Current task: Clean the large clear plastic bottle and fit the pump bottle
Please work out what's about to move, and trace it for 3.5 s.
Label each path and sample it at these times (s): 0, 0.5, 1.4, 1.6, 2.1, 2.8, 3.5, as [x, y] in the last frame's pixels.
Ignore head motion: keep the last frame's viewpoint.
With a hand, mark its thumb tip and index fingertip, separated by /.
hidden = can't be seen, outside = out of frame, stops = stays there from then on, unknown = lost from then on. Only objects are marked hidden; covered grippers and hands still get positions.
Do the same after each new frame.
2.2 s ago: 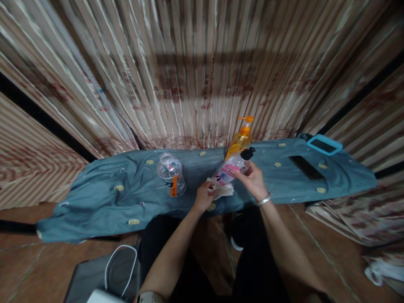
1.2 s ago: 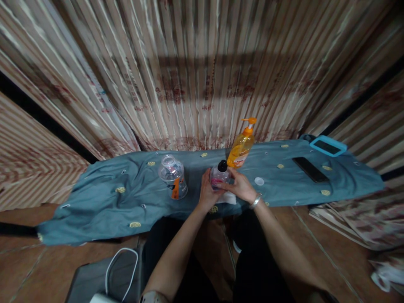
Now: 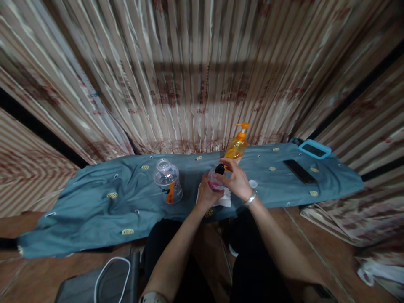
black bottle cap: [220, 169] [220, 169] [220, 169] [220, 169] [226, 161] [242, 186] [240, 189]
right hand: [216, 169]/[216, 161] [217, 168]/[219, 160] [217, 169]/[219, 161] [216, 170]/[216, 163] [219, 164]/[220, 157] [236, 186]/[237, 180] [216, 193]/[217, 184]

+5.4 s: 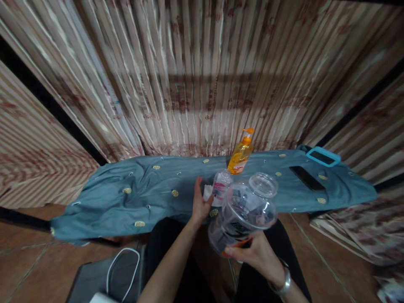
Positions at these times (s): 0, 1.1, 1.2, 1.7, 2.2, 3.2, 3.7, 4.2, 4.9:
large clear bottle with orange and silver label: [241, 217] [267, 222] [272, 220] [261, 218] [257, 214] [263, 214] [268, 216] [270, 217] [272, 217]
left hand: [212, 190]/[200, 176] [233, 205]/[220, 173] [225, 192]/[207, 165] [225, 191]/[219, 176] [229, 189]/[223, 178] [228, 188]/[222, 176] stops
right hand: [221, 248]/[223, 234] [286, 239]/[262, 231] [292, 238]/[267, 229] [287, 233]/[271, 228] [280, 228]/[271, 221] [292, 237]/[282, 231] [299, 245]/[293, 234] [299, 246]/[290, 232] [302, 247]/[296, 227]

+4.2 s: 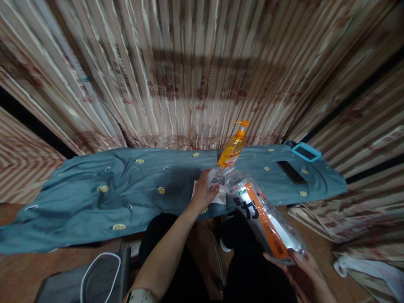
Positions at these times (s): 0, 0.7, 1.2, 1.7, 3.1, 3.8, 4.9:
large clear bottle with orange and silver label: [261, 215] [264, 216] [267, 217] [270, 217] stops
right hand: [289, 245]/[280, 229] [293, 247]/[286, 226] [295, 246]/[289, 228] [294, 250]/[290, 226] [297, 252]/[294, 229] stops

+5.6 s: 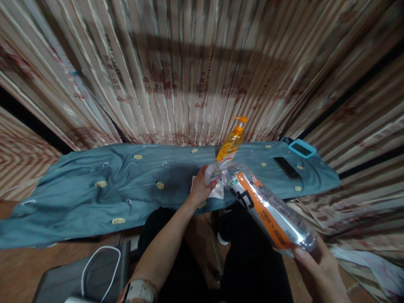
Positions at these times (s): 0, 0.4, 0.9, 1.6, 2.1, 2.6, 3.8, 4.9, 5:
right hand: [289, 239]/[287, 221] [289, 237]/[285, 219] [289, 238]/[285, 218] [291, 245]/[283, 224] [283, 250]/[280, 227] [282, 253]/[282, 229] [280, 252]/[280, 229] [283, 250]/[283, 226] [283, 250]/[283, 226]

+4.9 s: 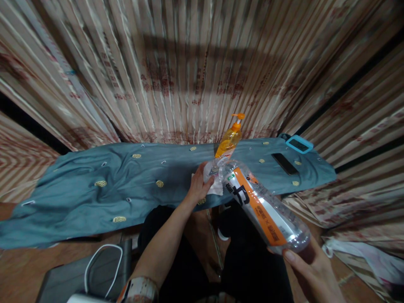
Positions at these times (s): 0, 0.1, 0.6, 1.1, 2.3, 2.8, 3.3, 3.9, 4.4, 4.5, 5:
large clear bottle with orange and silver label: [263, 207] [263, 207] [263, 206] [262, 206] [257, 206] [256, 204] stops
right hand: [280, 242]/[280, 219] [280, 241]/[280, 219] [280, 242]/[279, 219] [278, 240]/[280, 218] [272, 240]/[271, 217] [280, 230]/[272, 219] [286, 232]/[276, 220] stops

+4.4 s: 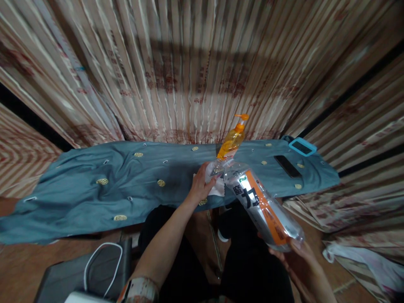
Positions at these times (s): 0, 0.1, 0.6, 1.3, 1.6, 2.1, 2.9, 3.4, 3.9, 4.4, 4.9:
right hand: [286, 233]/[279, 222] [287, 233]/[279, 221] [287, 233]/[278, 222] [283, 234]/[277, 219] [285, 235]/[280, 220] [285, 234]/[281, 220] [284, 235]/[284, 214] [280, 234]/[281, 214] [278, 239]/[286, 218] [276, 243]/[286, 222] [276, 249]/[283, 224]

